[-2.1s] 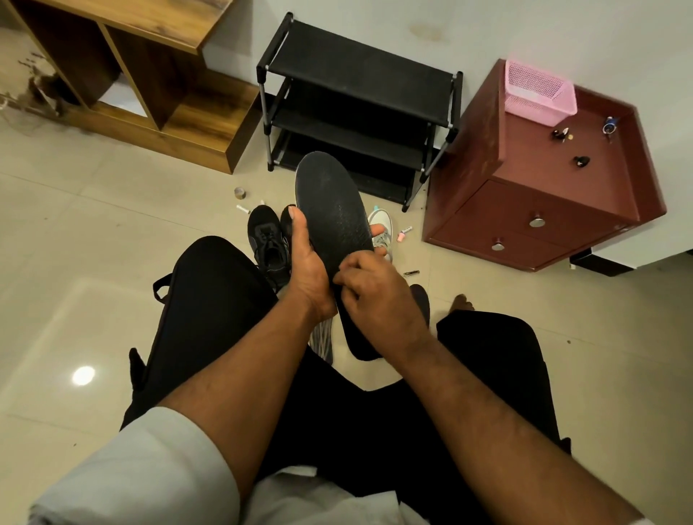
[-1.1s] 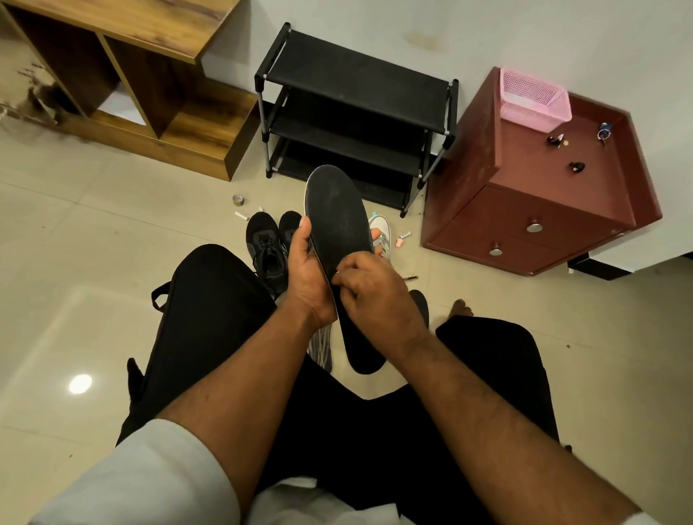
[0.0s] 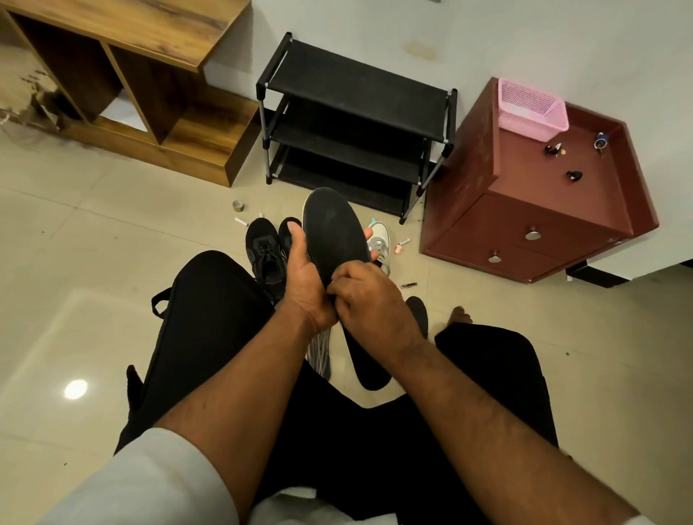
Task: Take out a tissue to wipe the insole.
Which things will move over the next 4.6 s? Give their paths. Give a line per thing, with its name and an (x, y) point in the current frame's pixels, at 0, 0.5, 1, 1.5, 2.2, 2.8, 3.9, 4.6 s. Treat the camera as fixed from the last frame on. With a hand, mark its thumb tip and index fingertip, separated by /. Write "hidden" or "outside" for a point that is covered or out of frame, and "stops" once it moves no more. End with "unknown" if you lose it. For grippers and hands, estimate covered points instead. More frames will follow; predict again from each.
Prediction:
plain black insole: (349, 287) (350, 293) (348, 291) (350, 293) (360, 302) stops
small folded white tissue: hidden hidden hidden hidden (383, 227) (375, 226) (323, 247) (352, 204)
left hand: (294, 223)/(363, 231) (295, 221)/(365, 233) (292, 221)/(365, 230) (297, 221)/(365, 233) (313, 224)/(374, 235) (322, 223)/(377, 236) (321, 219)/(367, 238) (316, 223)/(371, 229)
right hand: (336, 297)/(328, 294) (336, 292)/(328, 288) (338, 296)/(329, 292) (340, 279)/(331, 278) (372, 221)/(363, 218) (375, 224)/(366, 222) (329, 254)/(322, 252) (353, 201)/(345, 198)

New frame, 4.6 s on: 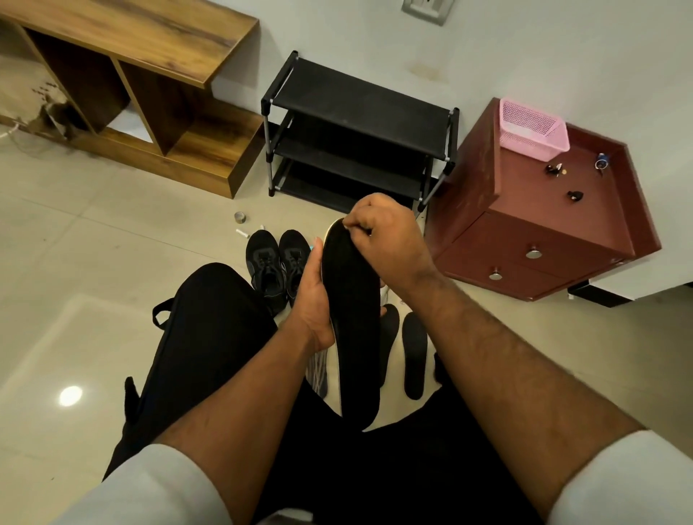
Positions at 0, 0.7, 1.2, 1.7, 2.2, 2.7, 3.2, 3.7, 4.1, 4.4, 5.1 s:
small folded white tissue: (351, 225) (339, 225) (368, 264) (353, 266) (355, 227) (341, 241) (350, 235) (372, 224) (363, 238) (363, 234) (362, 223)
left hand: (315, 243)/(370, 249) (309, 238)/(362, 245) (301, 236)/(362, 246) (308, 233)/(367, 247) (311, 235)/(365, 238) (318, 239)/(366, 244) (307, 235)/(362, 238) (302, 234)/(366, 241) (300, 234)/(359, 240) (301, 228)/(355, 235) (316, 234)/(376, 246)
right hand: (352, 222)/(344, 219) (346, 224)/(337, 224) (360, 262)/(354, 260) (343, 265)/(337, 259) (345, 222)/(340, 216) (332, 238)/(326, 236) (338, 230)/(334, 226) (361, 220)/(356, 218) (352, 232)/(347, 230) (325, 257)/(319, 257) (366, 232)/(358, 224)

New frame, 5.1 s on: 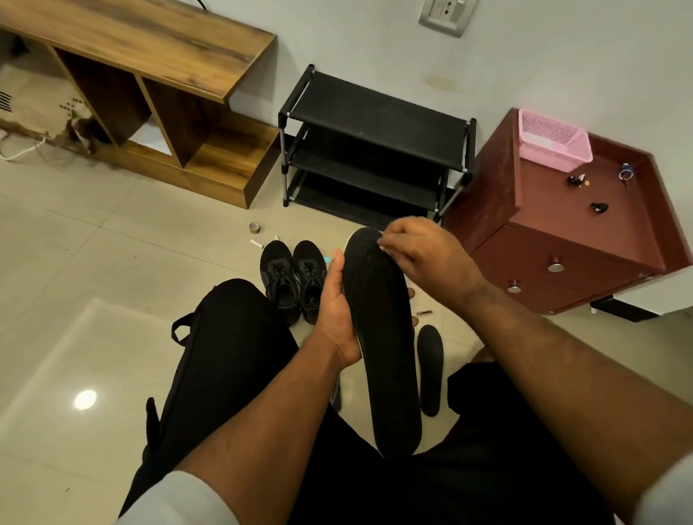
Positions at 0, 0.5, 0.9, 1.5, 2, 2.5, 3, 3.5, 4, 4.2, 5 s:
plain black insole: (384, 340) (377, 332) (359, 299) (361, 318) (363, 371) (357, 371) (357, 371) (357, 371) (357, 371) (357, 371) hidden
black insole with dusty streaks: (336, 383) (336, 383) (336, 383) (336, 383) (336, 383) (326, 371) (327, 376) (367, 280) (383, 307) (388, 332) (367, 333)
small folded white tissue: (383, 240) (386, 285) (387, 318) (394, 317) (382, 349) (350, 351) (356, 355) (394, 276) (422, 228) (399, 221) (369, 224)
left hand: (337, 251)/(398, 264) (325, 250)/(387, 256) (328, 230)/(379, 244) (354, 255)/(373, 275) (361, 325)/(365, 332) (326, 329)/(321, 328) (332, 336)/(319, 335) (367, 253)/(372, 251) (321, 219)/(359, 213) (318, 222)/(375, 220) (354, 225)/(393, 242)
right hand: (388, 250)/(379, 242) (390, 275)/(381, 269) (385, 322)/(379, 315) (387, 315)/(385, 310) (376, 348)/(374, 345) (347, 349)/(345, 347) (354, 353)/(351, 352) (392, 273)/(390, 268) (419, 231)/(417, 220) (399, 220)/(396, 218) (374, 217)/(363, 218)

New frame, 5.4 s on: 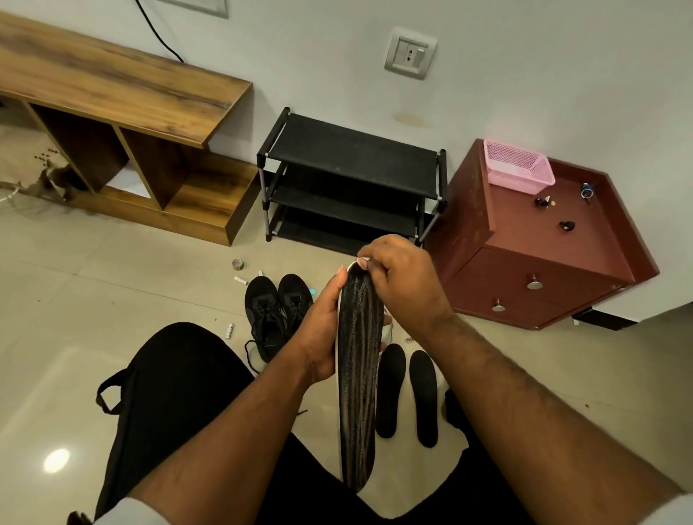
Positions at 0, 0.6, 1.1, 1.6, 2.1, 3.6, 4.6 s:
black insole with dusty streaks: (358, 373) (363, 367) (367, 369) (367, 369) (366, 360) (364, 364) (362, 365)
small folded white tissue: (363, 262) (366, 275) (383, 272) (384, 274) (384, 265) (385, 293) (345, 288)
left hand: (343, 269)/(380, 287) (341, 263)/(379, 276) (346, 262)/(379, 261) (351, 263)/(389, 264) (352, 260)/(394, 282) (340, 262)/(386, 285) (342, 264)/(388, 284)
right hand: (368, 256)/(358, 254) (372, 275)/(363, 271) (387, 270)/(378, 271) (387, 272)/(379, 270) (385, 261)/(379, 257) (389, 292)/(380, 290) (352, 285)/(342, 281)

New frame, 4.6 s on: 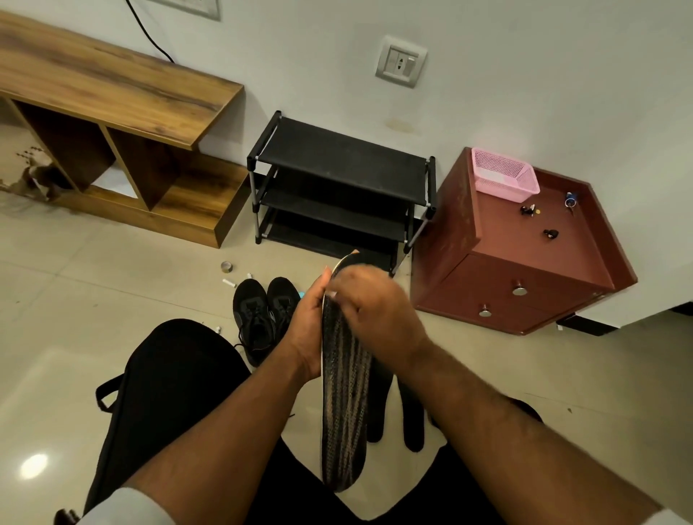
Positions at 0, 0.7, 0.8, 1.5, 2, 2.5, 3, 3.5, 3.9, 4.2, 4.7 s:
black insole with dusty streaks: (346, 370) (344, 370) (344, 374) (343, 369) (348, 364) (352, 357) (347, 351) stops
small folded white tissue: (330, 294) (327, 299) (339, 276) (348, 276) (370, 280) (371, 272) (355, 279) (355, 287) (343, 293) (356, 289) (341, 293)
left hand: (329, 270)/(374, 290) (332, 271)/(367, 288) (336, 272)/(373, 287) (329, 264)/(374, 284) (335, 265)/(380, 294) (336, 270)/(369, 283) (331, 268)/(368, 281) (324, 266)/(363, 278) stops
right hand: (337, 291)/(328, 288) (333, 294)/(322, 290) (343, 274)/(334, 271) (352, 278)/(345, 271) (379, 276)/(367, 270) (365, 266)/(360, 267) (349, 271)/(344, 272) (349, 282)/(344, 278) (339, 288)/(333, 283) (353, 287)/(346, 285) (341, 291)/(335, 288)

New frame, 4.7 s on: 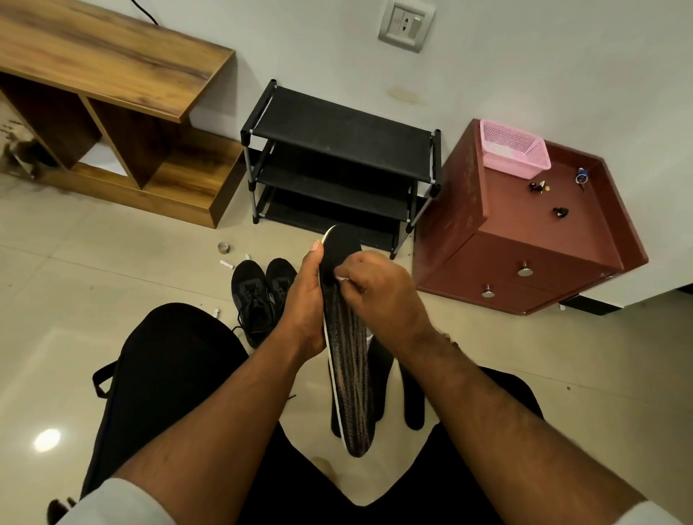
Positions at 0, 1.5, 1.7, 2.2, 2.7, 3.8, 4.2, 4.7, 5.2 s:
black insole with dusty streaks: (348, 339) (348, 352) (343, 347) (345, 353) (346, 350) (346, 348) (344, 343) (344, 331) (341, 322)
small folded white tissue: (342, 278) (365, 248) (336, 289) (327, 291) (331, 281) (353, 264) (350, 294) (349, 308) (351, 311)
left hand: (317, 246)/(362, 261) (342, 251)/(381, 272) (333, 249)/(374, 274) (331, 249)/(369, 278) (327, 252)/(368, 273) (325, 250)/(372, 266) (322, 248)/(364, 268) (318, 246)/(357, 263) (308, 243)/(363, 257)
right hand: (342, 276)/(335, 273) (365, 246)/(359, 243) (338, 288)/(330, 282) (332, 291)/(322, 284) (337, 282)/(328, 277) (357, 261)/(351, 266) (352, 298)/(343, 296) (349, 312)/(343, 309) (352, 316)/(345, 314)

